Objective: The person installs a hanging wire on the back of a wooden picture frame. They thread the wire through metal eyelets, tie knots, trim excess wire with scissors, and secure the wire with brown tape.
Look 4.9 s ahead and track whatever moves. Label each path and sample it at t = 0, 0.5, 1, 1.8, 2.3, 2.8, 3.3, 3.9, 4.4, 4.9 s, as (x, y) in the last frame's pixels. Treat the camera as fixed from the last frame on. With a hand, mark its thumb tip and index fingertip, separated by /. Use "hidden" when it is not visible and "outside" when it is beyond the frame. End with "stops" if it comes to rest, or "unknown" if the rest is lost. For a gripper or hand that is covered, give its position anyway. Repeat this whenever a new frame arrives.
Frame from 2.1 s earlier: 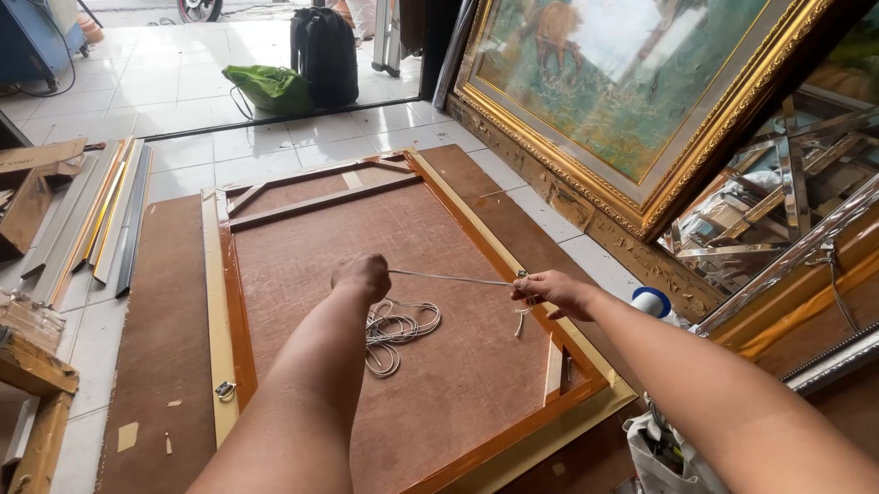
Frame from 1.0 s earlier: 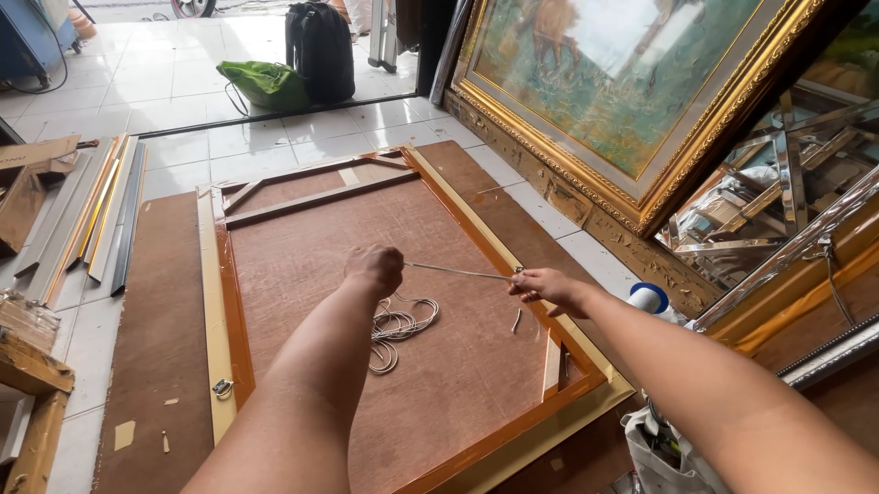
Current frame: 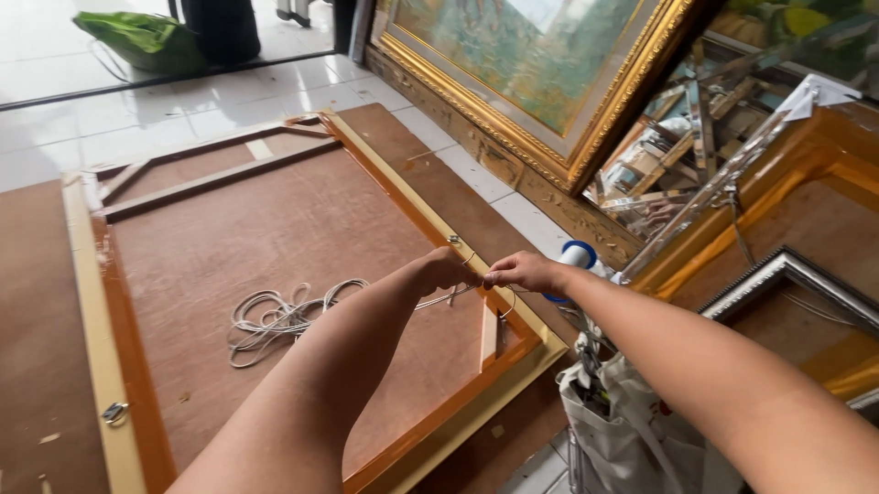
white hanging cord bundle: (286, 320) (301, 321) (296, 317) (351, 316) (376, 319) (305, 323) (304, 326) (310, 323) stops
black-handled scissors: hidden (591, 359) (580, 320) (421, 282) (440, 266) (530, 268) (562, 285) (577, 275) (583, 281) (579, 288)
left hand: (480, 286)/(471, 281) (524, 295)/(522, 288) (461, 270)/(460, 270) (404, 247)/(397, 258) (430, 231)/(427, 242) (521, 238)/(514, 248) (549, 252)/(541, 258) (564, 251)/(559, 254) stops
right hand: (486, 278)/(481, 282) (588, 370)/(615, 360) (583, 328)/(598, 327) (404, 283)/(424, 315) (424, 266)/(438, 305) (514, 263)/(522, 305) (553, 298)/(570, 330) (557, 273)/(572, 314) (565, 277)/(587, 323) (558, 287)/(574, 326)

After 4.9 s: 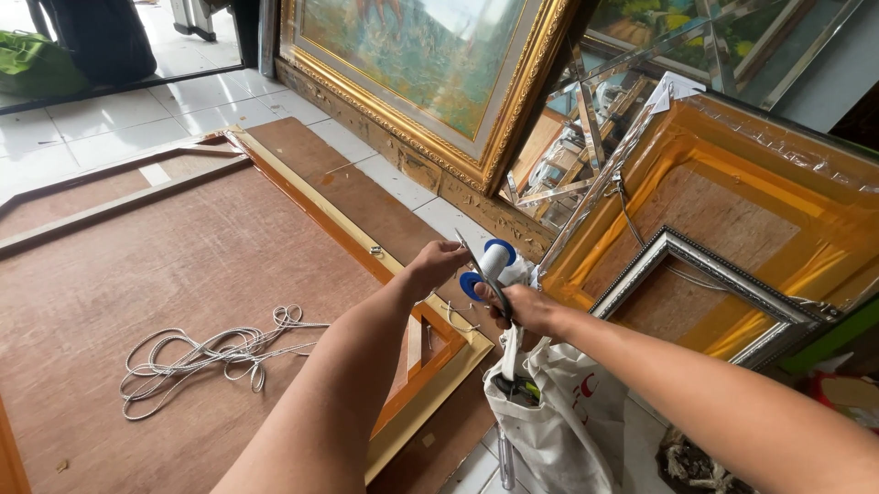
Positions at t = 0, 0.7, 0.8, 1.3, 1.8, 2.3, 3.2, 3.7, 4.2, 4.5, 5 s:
white hanging cord bundle: (222, 354) (222, 354) (222, 355) (196, 359) (207, 366) (202, 362) (195, 350) (172, 357) (139, 369) (142, 371) (147, 374)
black-handled scissors: (490, 284) (487, 293) (491, 309) (519, 333) hidden hidden hidden hidden hidden hidden hidden
left hand: (473, 253)/(474, 258) (467, 254)/(470, 260) (467, 256)/(468, 262) (402, 246)/(399, 254) (184, 231)/(191, 246) (99, 317)/(95, 324) (124, 261)/(131, 240) (142, 257)/(164, 239) (113, 301)/(117, 273) (97, 281)/(91, 267) (84, 279)/(80, 268)
right hand: (469, 285)/(490, 320) (480, 302)/(490, 319) (488, 317)/(498, 334) (543, 374)/(534, 371) (167, 228)/(179, 258) (120, 312)/(141, 328) (84, 274)/(88, 282) (141, 263)/(140, 281) (111, 282)/(113, 299) (90, 272)/(107, 283) (76, 271)/(109, 297)

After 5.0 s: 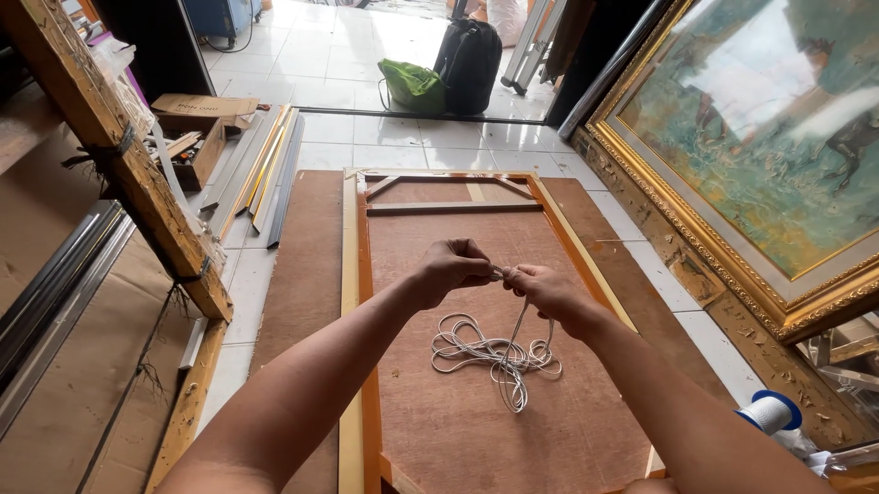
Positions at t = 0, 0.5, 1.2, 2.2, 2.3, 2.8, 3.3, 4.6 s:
white hanging cord bundle: (500, 354) (504, 354) (503, 354) (509, 357) (511, 360) (514, 368) (507, 368) (502, 367)
left hand: (494, 271)/(490, 261) (515, 283)/(510, 237) (495, 269)/(493, 257) (385, 336)/(381, 331) (376, 357)/(379, 348) (379, 369)/(377, 367) (342, 364)/(345, 360) (371, 376)/(369, 363)
right hand: (503, 268)/(502, 290) (516, 264)/(522, 289) (513, 271)/(518, 291) (402, 348)/(400, 354) (403, 355)/(399, 360) (405, 355)/(403, 354) (384, 374)/(383, 369) (373, 374)/(372, 370)

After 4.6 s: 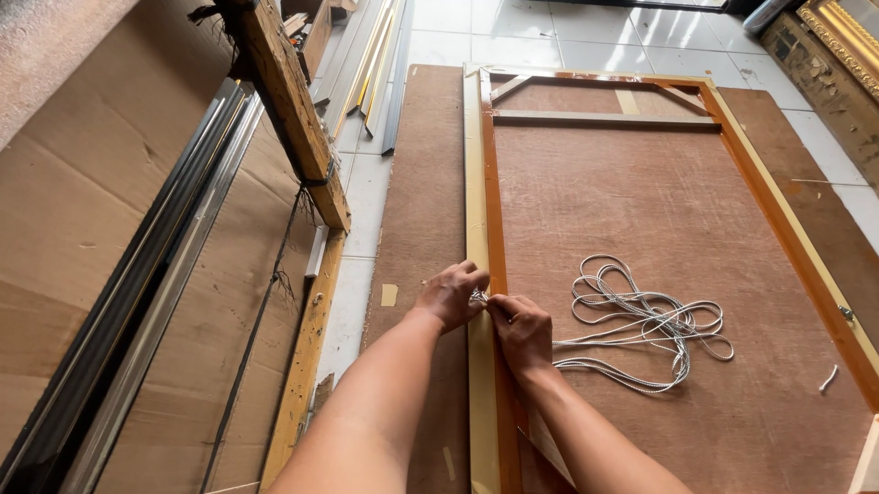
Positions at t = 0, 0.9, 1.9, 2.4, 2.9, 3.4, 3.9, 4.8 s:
white hanging cord bundle: (648, 322) (650, 322) (653, 322) (655, 322) (654, 321) (651, 320) (613, 311) (583, 315)
left hand: (481, 306)/(481, 292) (472, 293)/(476, 287) (475, 306)/(483, 285) (480, 290)/(489, 294) (480, 290)/(482, 291) (458, 267)/(460, 269) (511, 175)/(513, 165) (555, 183)/(552, 172)
right hand: (487, 306)/(487, 301) (484, 303)/(482, 289) (485, 297)/(486, 258) (482, 296)/(491, 267) (482, 295)/(492, 269) (503, 301)/(503, 274) (580, 282)/(573, 279) (613, 249)/(607, 259)

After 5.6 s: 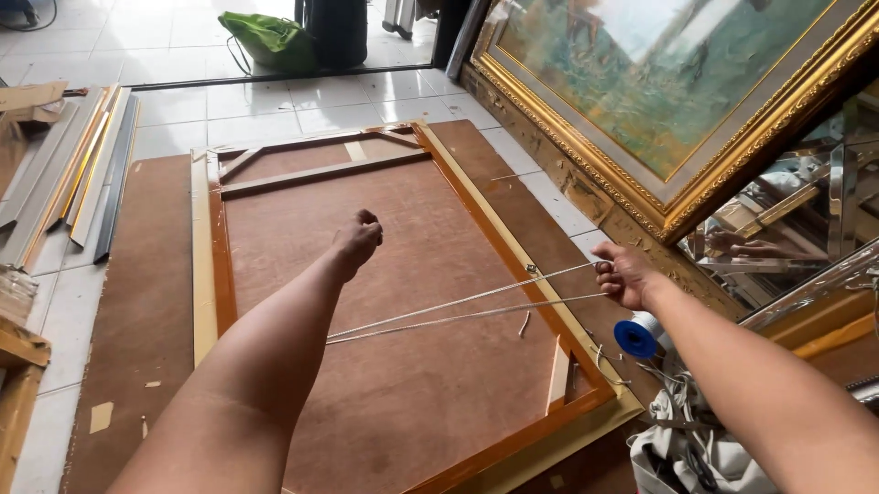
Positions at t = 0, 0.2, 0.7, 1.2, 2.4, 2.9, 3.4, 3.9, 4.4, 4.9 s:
white hanging cord bundle: (460, 307) (454, 295) (367, 321) (383, 309) (458, 306) (464, 310) (409, 237) (347, 293) (369, 283) (484, 263)
large wooden picture frame with plywood back: (385, 290) (385, 290) (385, 290) (385, 290) (385, 290) (385, 290) (385, 290) (371, 294) (333, 305) (317, 302)
left hand: (377, 232)/(381, 228) (382, 241)/(386, 237) (375, 246)/(373, 245) (356, 247)/(361, 224) (370, 249)/(366, 267) (431, 247)/(417, 260) (268, 320)/(237, 360) (172, 326)/(151, 349) (184, 292)/(180, 320) (477, 268)/(460, 277)
right hand: (591, 250)/(601, 254) (582, 239)/(585, 232) (398, 260)/(390, 222) (389, 261)/(375, 238) (608, 244)/(610, 234) (406, 269)/(420, 221) (433, 218)/(434, 223) (375, 286)/(391, 293) (426, 266)/(429, 278) (524, 250)/(531, 264)

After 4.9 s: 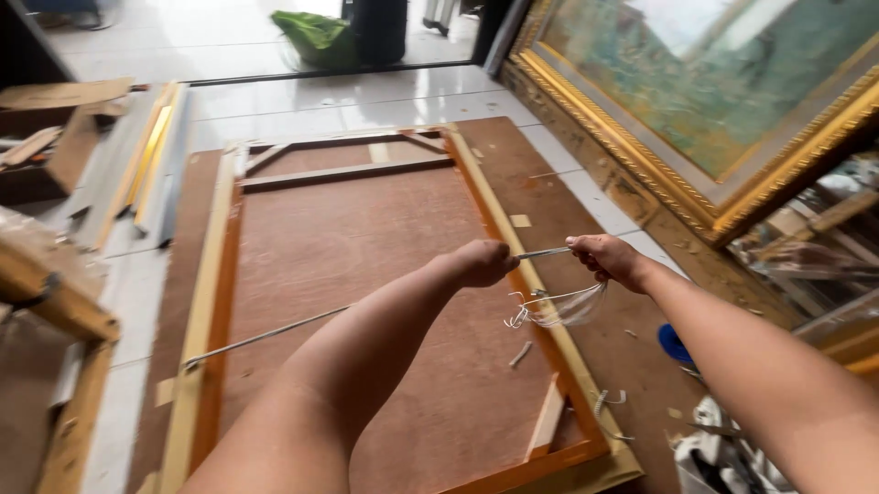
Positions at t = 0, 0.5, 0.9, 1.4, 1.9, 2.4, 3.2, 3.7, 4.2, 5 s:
white hanging cord bundle: (529, 255) (572, 292) (577, 310) (522, 324) (517, 332) (496, 336) (495, 332) (496, 332) (501, 335) (498, 342)
left hand: (521, 260)/(503, 269) (567, 293)/(550, 300) (566, 314)/(553, 322) (538, 299)/(530, 296) (525, 301)/(523, 293) (531, 294)/(529, 292) (540, 292)/(546, 285) (563, 276)/(559, 272) (532, 294)/(528, 292) (536, 301)/(541, 299)
right hand: (571, 244)/(578, 259) (765, 297)/(760, 309) (827, 286)/(808, 295) (614, 285)/(617, 276) (570, 298)/(571, 292) (548, 304)/(554, 302) (547, 296)/(551, 285) (554, 269)/(550, 271) (551, 290)/(557, 289) (541, 299)/(548, 301)

